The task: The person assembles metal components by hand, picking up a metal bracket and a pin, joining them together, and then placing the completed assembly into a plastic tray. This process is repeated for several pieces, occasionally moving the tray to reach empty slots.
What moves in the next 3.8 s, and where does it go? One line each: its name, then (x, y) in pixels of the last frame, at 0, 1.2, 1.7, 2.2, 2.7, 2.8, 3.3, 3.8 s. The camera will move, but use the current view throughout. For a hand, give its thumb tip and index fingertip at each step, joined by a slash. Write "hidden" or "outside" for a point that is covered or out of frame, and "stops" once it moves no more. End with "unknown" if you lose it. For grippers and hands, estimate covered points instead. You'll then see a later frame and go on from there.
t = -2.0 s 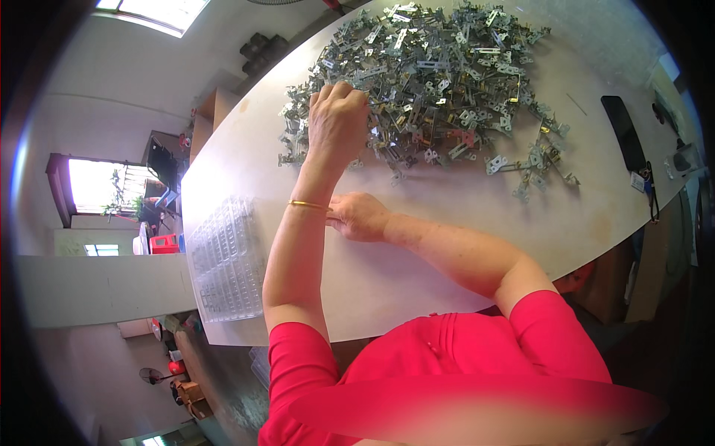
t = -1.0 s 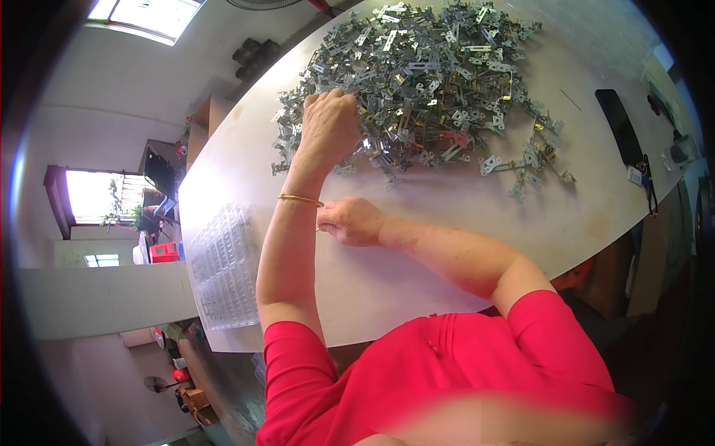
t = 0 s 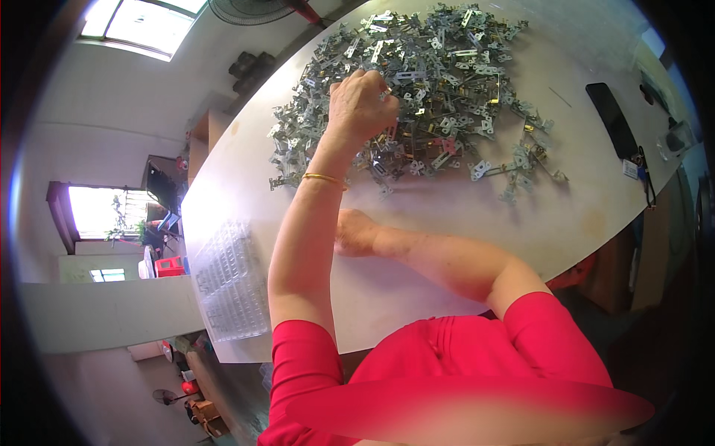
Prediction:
stamped metal bracket: (385, 95) (310, 120) (318, 107) (301, 117) (306, 140) (324, 144) (344, 149) (304, 198)
left hand: (391, 100)/(381, 91) (303, 101)/(311, 108) (305, 87)/(315, 97) (290, 100)/(302, 107) (297, 139)/(306, 137) (299, 143)/(307, 139) (329, 161)/(331, 153) (282, 185)/(294, 179)

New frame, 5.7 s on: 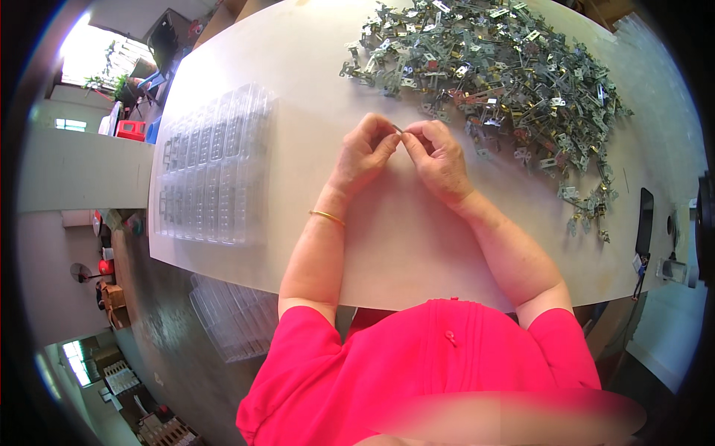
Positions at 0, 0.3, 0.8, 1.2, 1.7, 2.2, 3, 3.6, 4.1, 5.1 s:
thin metal pin: (399, 130) (412, 118) (398, 126) (398, 127) (399, 140) (396, 136) (401, 129) stops
stamped metal bracket: (391, 130) (395, 132) (381, 124) (391, 134) (392, 143) (380, 146) (378, 125) (379, 127) (380, 128) (371, 133)
left hand: (396, 137)/(392, 131) (389, 130)/(388, 128) (371, 120)/(369, 120) (385, 130)/(382, 129) (395, 143)/(391, 141) (383, 128)/(384, 132) (365, 120)/(379, 114) (378, 126)/(381, 136) (381, 126)/(384, 137) (370, 125)/(377, 137)

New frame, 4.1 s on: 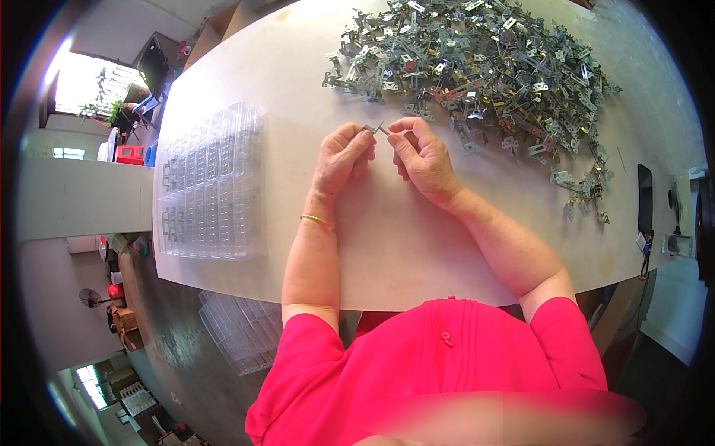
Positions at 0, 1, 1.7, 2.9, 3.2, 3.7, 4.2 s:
thin metal pin: (384, 130) (385, 127) (380, 130) (395, 115) (389, 120) (387, 132) (386, 135)
stamped metal bracket: (366, 133) (359, 139) (380, 143) (384, 136) (375, 126) (379, 128) (362, 114)
left hand: (367, 131)/(371, 142) (356, 131)/(365, 142) (375, 144)/(376, 152) (380, 151)/(386, 145) (378, 141)/(378, 128) (384, 143)/(375, 121) (364, 125)/(354, 116)
right hand: (392, 138)/(391, 133) (389, 136)/(389, 137) (392, 135)/(388, 139) (400, 122)/(397, 122) (394, 132)/(394, 130) (396, 138)/(396, 136) (396, 142)/(396, 138)

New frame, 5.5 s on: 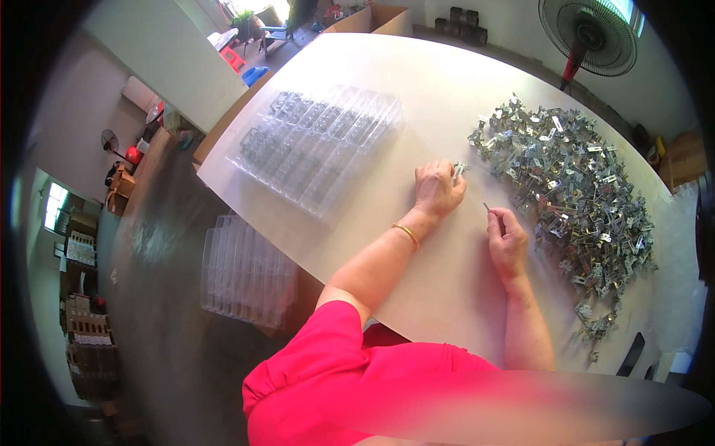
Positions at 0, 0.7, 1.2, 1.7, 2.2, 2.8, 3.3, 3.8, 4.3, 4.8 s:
thin metal pin: (487, 207) (490, 208) (491, 214) (491, 215) (488, 215) (477, 208) (480, 219) (480, 209) (507, 195) (505, 196)
stamped metal bracket: (457, 173) (346, 94) (283, 101) (297, 101) hidden hidden hidden hidden hidden hidden
stamped metal bracket: hidden hidden hidden hidden hidden hidden hidden (539, 182) (483, 192) (490, 203)
left hand: (458, 179)/(452, 175) (340, 103)/(336, 103) (282, 104)/(278, 107) (295, 103)/(290, 104) (292, 101)/(289, 103) (453, 111)/(448, 107) (537, 199)/(539, 196) (541, 187)/(543, 184) (476, 194)/(480, 193) (477, 214)/(473, 213)
right hand: (491, 216)/(492, 213) (493, 217)/(494, 215) (495, 223)/(495, 221) (495, 223)/(495, 220) (493, 224)/(495, 221) (483, 217)/(484, 216) (476, 216)/(476, 219) (478, 211)/(477, 212) (505, 201)/(502, 199) (506, 205)/(504, 203)

